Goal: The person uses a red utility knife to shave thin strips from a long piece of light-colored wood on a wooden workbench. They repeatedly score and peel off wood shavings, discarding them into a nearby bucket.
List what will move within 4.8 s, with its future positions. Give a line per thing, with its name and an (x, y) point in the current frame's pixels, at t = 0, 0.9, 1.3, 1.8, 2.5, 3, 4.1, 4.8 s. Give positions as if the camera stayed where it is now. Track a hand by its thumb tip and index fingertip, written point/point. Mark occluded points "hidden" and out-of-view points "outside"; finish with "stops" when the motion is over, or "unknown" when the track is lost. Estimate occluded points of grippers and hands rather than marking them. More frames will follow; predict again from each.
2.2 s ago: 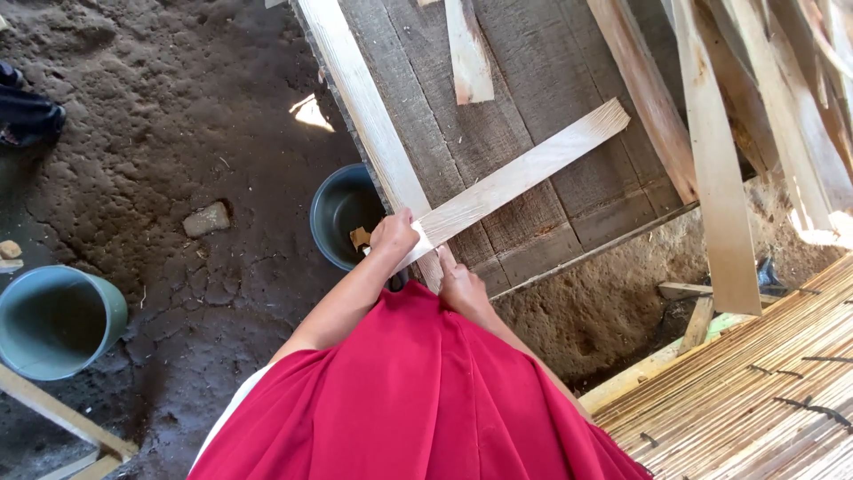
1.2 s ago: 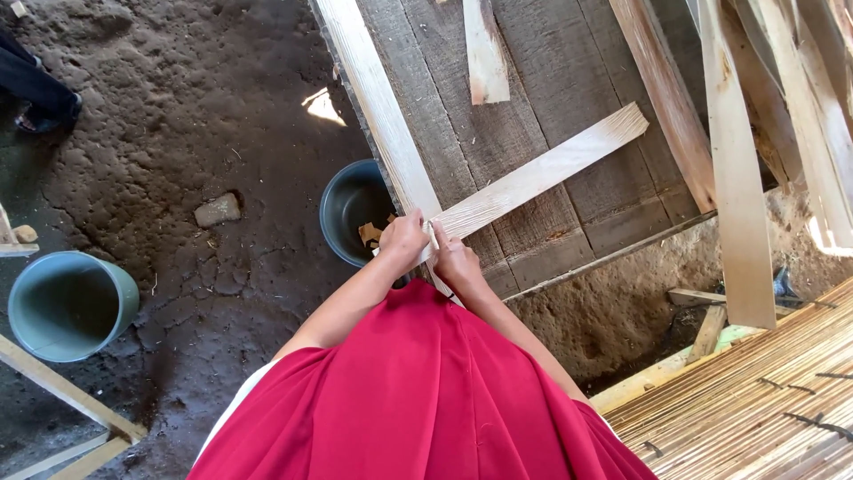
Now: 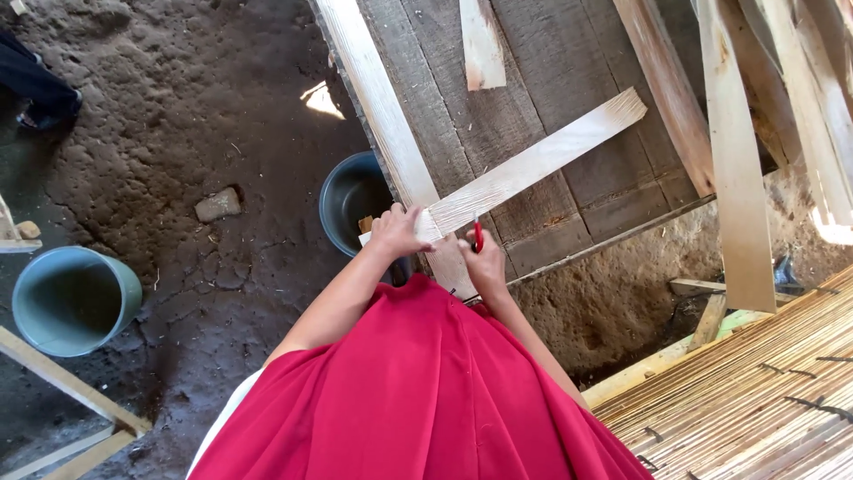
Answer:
red utility knife: (477, 236) (488, 198) (481, 227) (482, 225) (492, 225) (511, 230) (533, 228) (528, 207)
long light wood strip: (517, 175) (522, 164) (532, 153) (531, 153) (568, 149) (570, 106) (376, 230) (390, 219)
short light wood piece: hidden hidden (414, 255) (415, 253) (413, 258) (431, 185) (443, 164) (443, 164)
left hand: (433, 249)/(421, 211) (439, 229)/(444, 242) (430, 243)/(435, 228) (432, 242)/(435, 224) (440, 241)/(419, 242) (417, 158)/(406, 159) (480, 238)/(488, 200) (489, 229)/(507, 209)
right hand: (459, 239)/(467, 233) (465, 204)/(479, 189) (458, 221)/(473, 220) (461, 215)/(470, 219) (469, 222)/(477, 229) (493, 231)/(512, 217) (520, 232)/(532, 224) (524, 223)/(533, 194)

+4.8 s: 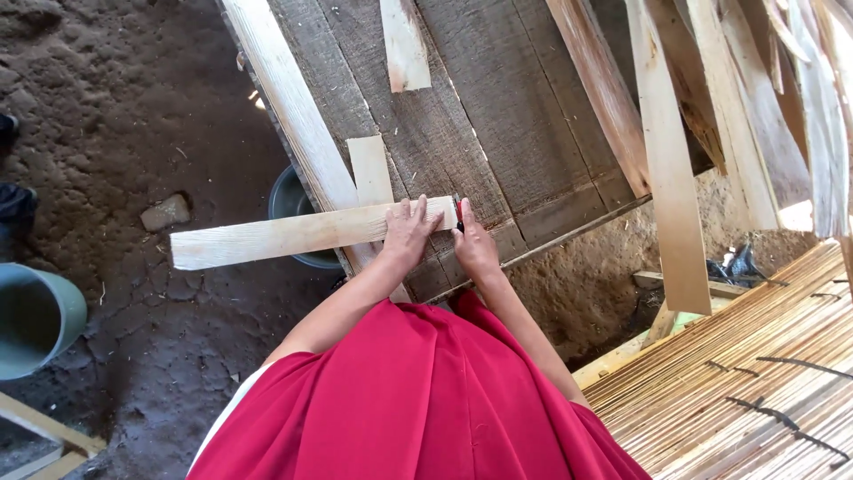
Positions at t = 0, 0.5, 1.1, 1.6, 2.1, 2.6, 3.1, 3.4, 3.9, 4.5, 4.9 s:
red utility knife: (460, 213) (456, 215) (458, 221) (462, 239) (457, 211) (455, 216) (457, 227) (459, 233) (453, 209) (454, 222) (459, 235)
right hand: (455, 231)/(464, 200) (453, 233)/(461, 202) (457, 246)/(464, 219) (460, 268)/(468, 240) (455, 228)/(459, 198) (455, 240)/(460, 212) (455, 260)/(461, 230) (457, 266)/(463, 237) (453, 228)/(458, 200) (451, 247)/(459, 219) (454, 267)/(462, 238)

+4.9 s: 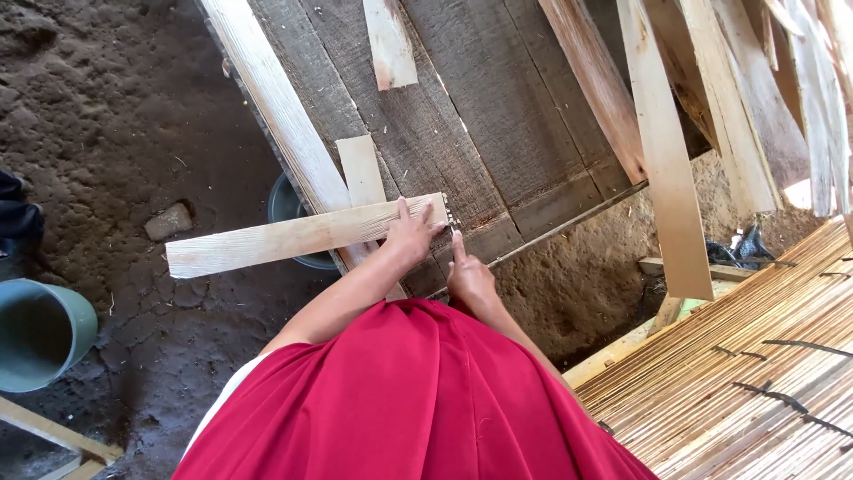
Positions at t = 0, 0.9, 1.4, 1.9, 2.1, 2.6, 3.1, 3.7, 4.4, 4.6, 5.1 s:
red utility knife: (453, 232) (449, 217) (452, 228) (451, 214) (448, 212) (450, 222) (455, 229) (450, 213) (455, 244) (475, 248) (474, 208)
long light wood strip: (307, 236) (306, 236) (307, 236) (309, 236) (308, 235) (308, 235) (308, 237) (309, 235) (308, 236) (309, 236) (288, 258)
left hand: (421, 236)/(440, 228) (420, 242)/(440, 230) (420, 237)/(441, 229) (418, 242)/(441, 230) (418, 243)/(439, 231) (417, 238)/(439, 230) (418, 239)/(440, 231) (417, 240)/(441, 230) (419, 240)/(442, 229) (407, 235)/(426, 207) (414, 237)/(433, 210)
right hand: (450, 265)/(457, 235) (446, 238)/(453, 210) (449, 259)/(456, 229) (450, 234)/(455, 203) (447, 232)/(452, 202) (447, 246)/(454, 217) (454, 249)/(461, 220) (449, 232)/(454, 202) (452, 274)/(458, 242) (470, 264)/(477, 230) (464, 222)/(472, 210)

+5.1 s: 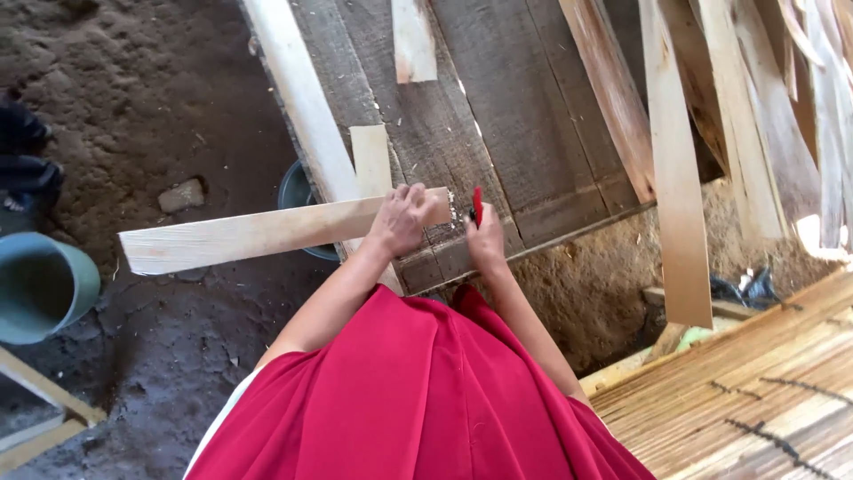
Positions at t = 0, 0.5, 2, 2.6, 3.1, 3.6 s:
red utility knife: (477, 207) (547, 184) (497, 215) (488, 211) (458, 213) (462, 219)
long light wood strip: (287, 231) (381, 218) (497, 205) (506, 205) stops
left hand: (414, 226)/(436, 202) (400, 239)/(407, 190) (462, 244)/(457, 198) (392, 217)/(403, 204) (390, 244)/(395, 236) (397, 250)/(395, 233)
right hand: (466, 219)/(476, 209) (522, 189)/(542, 185) (504, 234)/(508, 217) (485, 225)/(494, 212) (462, 232)/(469, 201) (460, 236)/(468, 202)

